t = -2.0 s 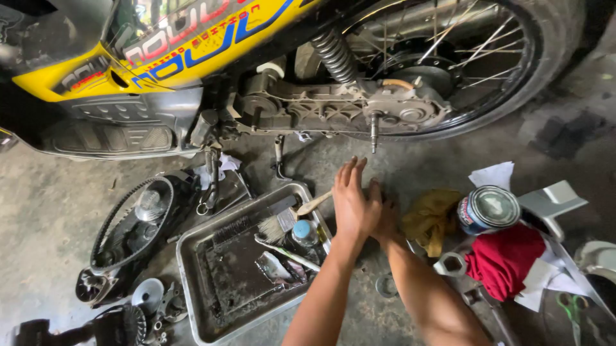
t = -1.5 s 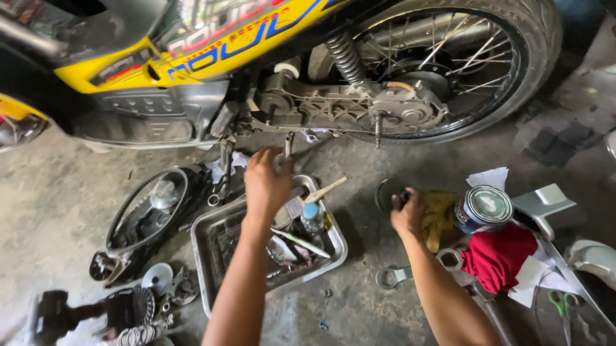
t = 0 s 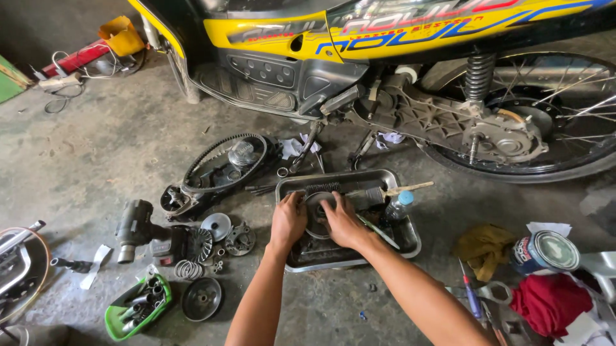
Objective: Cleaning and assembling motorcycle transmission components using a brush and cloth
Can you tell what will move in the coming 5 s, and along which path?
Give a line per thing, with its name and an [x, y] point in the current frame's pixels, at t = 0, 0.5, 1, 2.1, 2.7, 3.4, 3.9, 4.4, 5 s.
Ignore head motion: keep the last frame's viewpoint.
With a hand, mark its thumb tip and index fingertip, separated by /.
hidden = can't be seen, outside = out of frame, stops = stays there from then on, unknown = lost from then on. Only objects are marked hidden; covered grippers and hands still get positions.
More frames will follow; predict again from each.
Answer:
small plastic bottle with blue cap: [399, 206] [399, 206] hidden [382, 194] [355, 204] [359, 201] [357, 197] [349, 198] [357, 219]
left hand: [303, 207]/[305, 196] [303, 201]/[304, 194] [320, 205]/[317, 197] [312, 201]/[312, 196] [302, 205]/[304, 201] stops
right hand: [326, 222]/[322, 203] [336, 202]/[331, 183] [386, 174]/[396, 165] [370, 209]/[383, 191] [362, 221]/[363, 197] [367, 212]/[363, 188] [365, 208]/[358, 188] [354, 212]/[346, 189] [367, 232]/[357, 210]

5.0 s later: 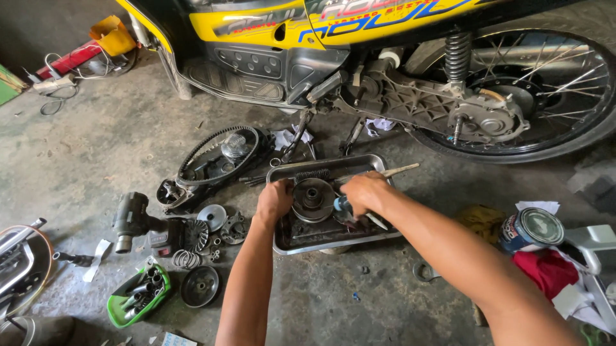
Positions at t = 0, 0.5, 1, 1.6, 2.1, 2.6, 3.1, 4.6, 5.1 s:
small plastic bottle with blue cap: [346, 205] [358, 201] [339, 192] [384, 187] stops
wooden-handled paintbrush: [387, 173] [387, 173] [387, 173] [387, 173] [387, 173] [372, 175] [336, 168] [286, 152] [283, 150]
right hand: [357, 216]/[347, 196] [366, 221]/[355, 195] [339, 212]/[337, 189] [383, 198]/[377, 176] [384, 163]/[383, 157] [409, 170]/[410, 170] [337, 174]/[338, 167] [320, 171]/[318, 174] [315, 171]/[309, 170]

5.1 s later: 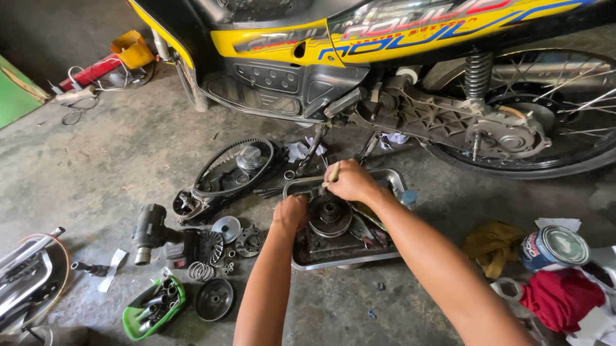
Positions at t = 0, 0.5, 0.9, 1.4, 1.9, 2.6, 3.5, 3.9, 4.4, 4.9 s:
left hand: [300, 205]/[302, 211] [298, 208]/[297, 212] [306, 213]/[298, 209] [306, 210]/[300, 208] [306, 208]/[300, 208] [308, 211]/[301, 209] [307, 197]/[307, 197] [311, 201]/[311, 196] [311, 219]/[306, 207] [323, 227]/[314, 217]
right hand: [330, 185]/[324, 183] [332, 191]/[325, 187] [330, 186]/[327, 184] [331, 181]/[329, 181] [337, 187]/[337, 186] [329, 190]/[324, 186] [330, 186]/[336, 194] [330, 191]/[329, 197] [339, 178]/[333, 182] [325, 192]/[327, 188]

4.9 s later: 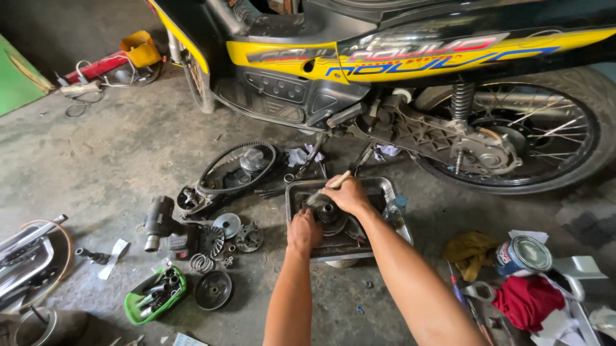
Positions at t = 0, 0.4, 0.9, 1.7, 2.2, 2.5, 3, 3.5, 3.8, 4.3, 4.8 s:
wooden-handled paintbrush: [328, 189] [330, 182] [329, 182] [349, 180] [349, 183] [347, 183] [346, 184] [348, 183] [347, 184] [348, 184] [352, 187]
left hand: [319, 225]/[311, 216] [310, 220]/[306, 216] [306, 216]/[304, 214] [360, 260]/[358, 245] [348, 258]/[360, 256] [349, 258]/[355, 257] [349, 254]/[353, 252] [345, 252]/[349, 250] [344, 252]/[346, 249] [345, 256]/[346, 252] [349, 270]/[350, 265]
right hand: [324, 192]/[326, 188] [330, 184]/[334, 178] [327, 181]/[333, 178] [346, 180]/[351, 179] [345, 185]/[351, 183] [343, 185]/[348, 182] [342, 185]/[347, 183] [344, 184]/[348, 183] [342, 185]/[346, 184] [342, 185]/[347, 184] [347, 189]/[352, 186]

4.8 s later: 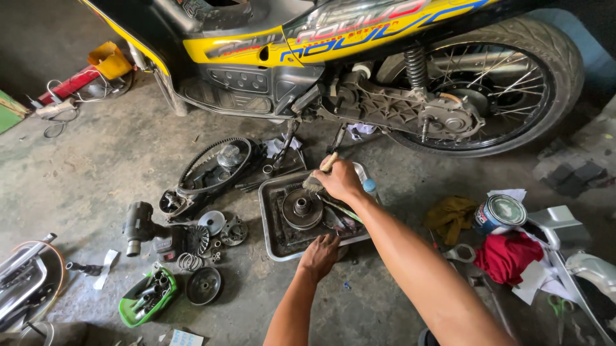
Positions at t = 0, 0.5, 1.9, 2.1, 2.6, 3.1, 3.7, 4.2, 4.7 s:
round metal pulley half: [302, 209] [302, 209] [302, 209] [302, 209] [302, 209] [288, 226] stops
rectangular metal tray: [319, 211] [322, 212] [328, 217] [331, 217] [334, 220] [317, 224] stops
wooden-handled paintbrush: [321, 172] [322, 173] [330, 171] [328, 173] [313, 185] [334, 179] [317, 179] [301, 189] [288, 202]
left hand: [331, 254]/[332, 249] [333, 251]/[335, 247] [348, 260]/[348, 255] [347, 251]/[347, 241] [289, 232]/[293, 238] [279, 224]/[284, 227] [283, 226]/[285, 222] [278, 223]/[280, 215] [274, 219]/[278, 214]
right hand: [315, 174]/[321, 171] [315, 175]/[320, 173] [326, 174]/[330, 171] [323, 176]/[327, 173] [310, 191]/[314, 184] [331, 180]/[338, 179] [312, 181]/[317, 178] [295, 194]/[300, 190] [281, 209]/[283, 208]

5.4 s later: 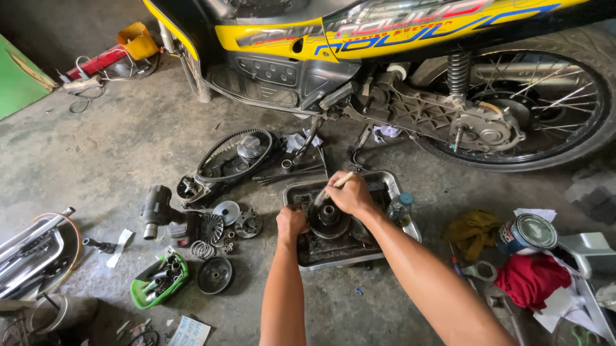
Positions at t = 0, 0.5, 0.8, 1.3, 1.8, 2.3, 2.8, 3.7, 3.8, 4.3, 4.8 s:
wooden-handled paintbrush: [331, 188] [330, 186] [323, 193] [318, 196] [322, 190] [323, 189] [322, 194] [334, 183] [332, 188] stops
left hand: [301, 214]/[303, 213] [296, 213]/[297, 212] [296, 209]/[296, 208] [294, 209]/[297, 207] [296, 210]/[301, 207] [298, 211]/[303, 207] [307, 210]/[308, 206] [309, 223]/[309, 214] [308, 221]/[310, 213] [308, 217]/[311, 212] [313, 215]/[315, 213]
right hand: [327, 191]/[327, 190] [321, 189]/[319, 188] [316, 199]/[313, 199] [309, 205]/[307, 202] [323, 191]/[323, 189] [325, 187]/[324, 187] [320, 196]/[319, 196] [329, 185]/[330, 185] [329, 191]/[331, 190] [330, 194]/[332, 195] [339, 191]/[338, 200]

